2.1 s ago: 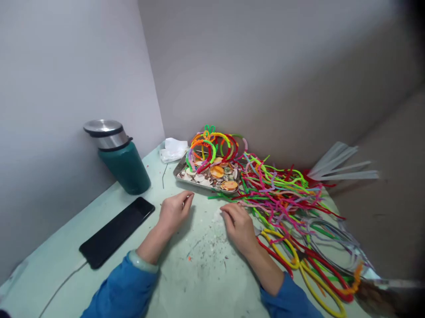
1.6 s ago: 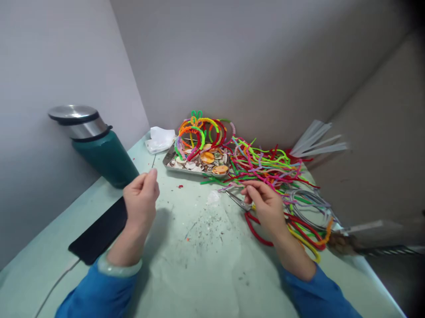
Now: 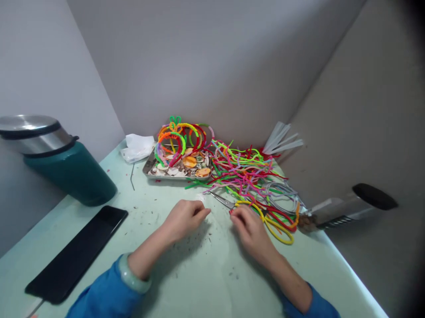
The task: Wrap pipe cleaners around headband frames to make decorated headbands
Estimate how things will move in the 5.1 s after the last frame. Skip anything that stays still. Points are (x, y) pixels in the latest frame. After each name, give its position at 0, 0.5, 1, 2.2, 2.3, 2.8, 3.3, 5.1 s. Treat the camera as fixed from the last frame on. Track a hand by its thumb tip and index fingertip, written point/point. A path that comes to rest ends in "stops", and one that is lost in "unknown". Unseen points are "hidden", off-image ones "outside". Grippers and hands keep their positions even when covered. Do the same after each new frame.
pile of colorful pipe cleaners: (242, 172) (242, 172) (242, 172) (242, 172) (242, 172) (242, 172) (237, 164) (248, 148)
scissors with red and yellow handles: (239, 208) (239, 208) (239, 208) (253, 229) (254, 227) (252, 224) stops
left hand: (209, 210)/(201, 222) (226, 224)/(222, 230) (219, 205)/(214, 215) (217, 207)/(211, 217) (217, 208)/(211, 218) (219, 208)/(214, 217) (219, 209)/(214, 219) (218, 211)/(216, 220)
right hand: (235, 217)/(233, 221) (247, 226)/(245, 231) (243, 215)/(240, 210) (252, 230)/(250, 218) (252, 225)/(252, 216) (230, 198)/(229, 202) (220, 174)/(229, 149) (252, 151)/(251, 139)

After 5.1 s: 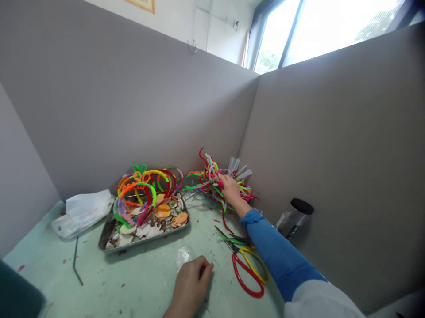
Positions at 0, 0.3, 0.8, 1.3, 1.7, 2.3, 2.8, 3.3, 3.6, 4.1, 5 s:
pile of colorful pipe cleaners: (218, 184) (213, 196) (216, 195) (213, 195) (214, 196) (213, 196) (213, 195) (218, 194) (220, 195) (213, 195) (216, 201)
right hand: (221, 186)/(218, 176) (205, 213)/(206, 196) (222, 215)/(217, 207) (225, 197)/(225, 194) (231, 181)/(228, 185) (221, 195)/(224, 201) (219, 200)/(219, 196) (198, 195)/(201, 197) (195, 195)/(198, 198) (209, 182)/(207, 188) (223, 194)/(226, 200)

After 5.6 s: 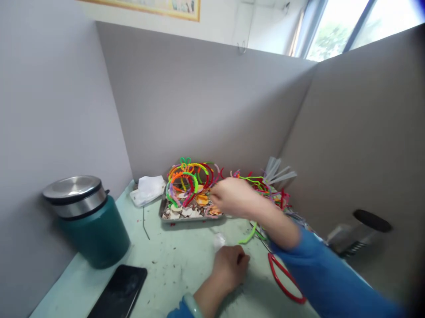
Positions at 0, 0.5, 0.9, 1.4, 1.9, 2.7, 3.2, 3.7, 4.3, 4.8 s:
pile of colorful pipe cleaners: (256, 187) (256, 187) (259, 199) (262, 194) (258, 196) stops
bundle of gray headband frames: (318, 218) (318, 218) (318, 218) (318, 218) (314, 219) (312, 217) (332, 219) (283, 228) (273, 236) (277, 237)
right hand: (213, 196)/(219, 203) (222, 215)/(218, 214) (279, 217)/(282, 213) (248, 209)/(246, 198) (293, 228)/(291, 230) (287, 210)/(284, 211) (311, 215)/(314, 227) (255, 240)/(252, 246) (249, 242)/(246, 250) (255, 232)/(257, 241)

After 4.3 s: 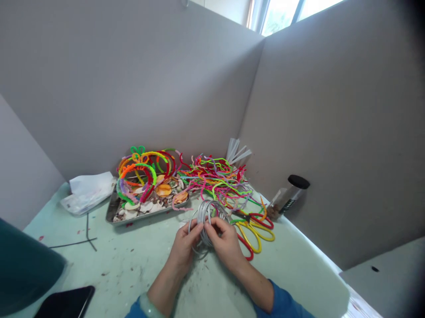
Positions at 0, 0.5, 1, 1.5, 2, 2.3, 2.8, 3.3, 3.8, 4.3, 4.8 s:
bundle of gray headband frames: (209, 221) (208, 222) (208, 222) (211, 223) (213, 226) (216, 226) (213, 224) (211, 223) (211, 224) (245, 216) (241, 189)
left hand: (205, 225)/(206, 223) (205, 224)/(209, 224) (207, 227)/(208, 231) (208, 228)/(211, 226) (206, 226)/(208, 228) (206, 226)/(210, 225) (210, 229)/(209, 233) (195, 217)/(206, 221) (194, 217)/(211, 222) (197, 216)/(209, 227) (200, 218)/(209, 227)
right hand: (206, 224)/(205, 231) (211, 214)/(213, 221) (209, 218)/(211, 223) (209, 215)/(210, 219) (215, 215)/(216, 220) (220, 213)/(223, 225) (207, 221)/(207, 227) (201, 235)/(197, 231) (203, 241)/(200, 242) (259, 205)/(263, 216) (236, 194)/(238, 195)

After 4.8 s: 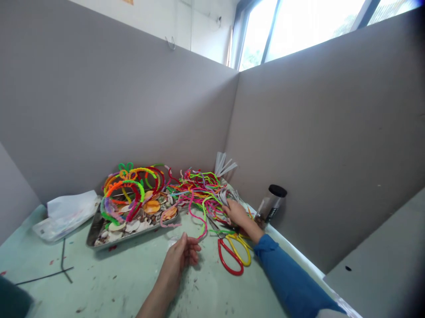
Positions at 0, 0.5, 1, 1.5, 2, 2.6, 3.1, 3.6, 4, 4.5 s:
single gray headband frame: hidden hidden hidden (238, 191) (190, 270) (195, 267) (200, 271) (200, 277) stops
purple pipe cleaner: hidden hidden hidden hidden hidden hidden hidden hidden (210, 165) (198, 224)
left hand: (189, 233)/(198, 243) (190, 233)/(198, 243) (187, 233)/(198, 244) (185, 233)/(198, 243) (174, 231)/(183, 230) (181, 231)/(187, 229) (189, 235)/(191, 232) (192, 237)/(194, 236) (195, 237)/(197, 238) (191, 239)/(190, 230)
right hand: (224, 206)/(227, 207) (226, 205)/(227, 206) (229, 206)/(229, 209) (234, 202)/(233, 200) (195, 280)/(192, 283) (211, 240)/(207, 236) (220, 229)/(213, 236) (213, 196)/(211, 193) (211, 176)/(208, 177) (207, 211)/(205, 214)

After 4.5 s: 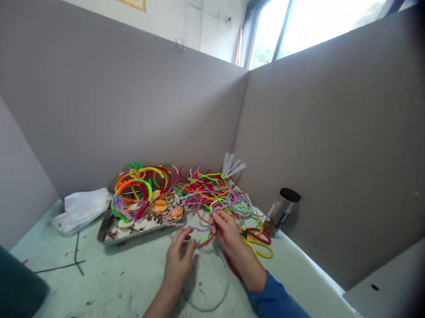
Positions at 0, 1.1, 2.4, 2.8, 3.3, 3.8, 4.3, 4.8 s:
purple pipe cleaner: (205, 226) (201, 239) (196, 275) (195, 273) (195, 275) (196, 274) (219, 270) (212, 278)
left hand: (197, 240)/(196, 232) (191, 235)/(190, 236) (204, 243)/(203, 252) (202, 242)/(201, 250) (202, 241)/(202, 251) (201, 240)/(200, 250) (194, 233)/(195, 230) (195, 235)/(194, 237)
right hand: (214, 213)/(212, 216) (231, 209)/(225, 209) (216, 215)/(209, 220) (230, 203)/(228, 204) (239, 188)/(237, 189) (226, 196)/(222, 197) (198, 225)/(196, 236) (196, 235)/(197, 245)

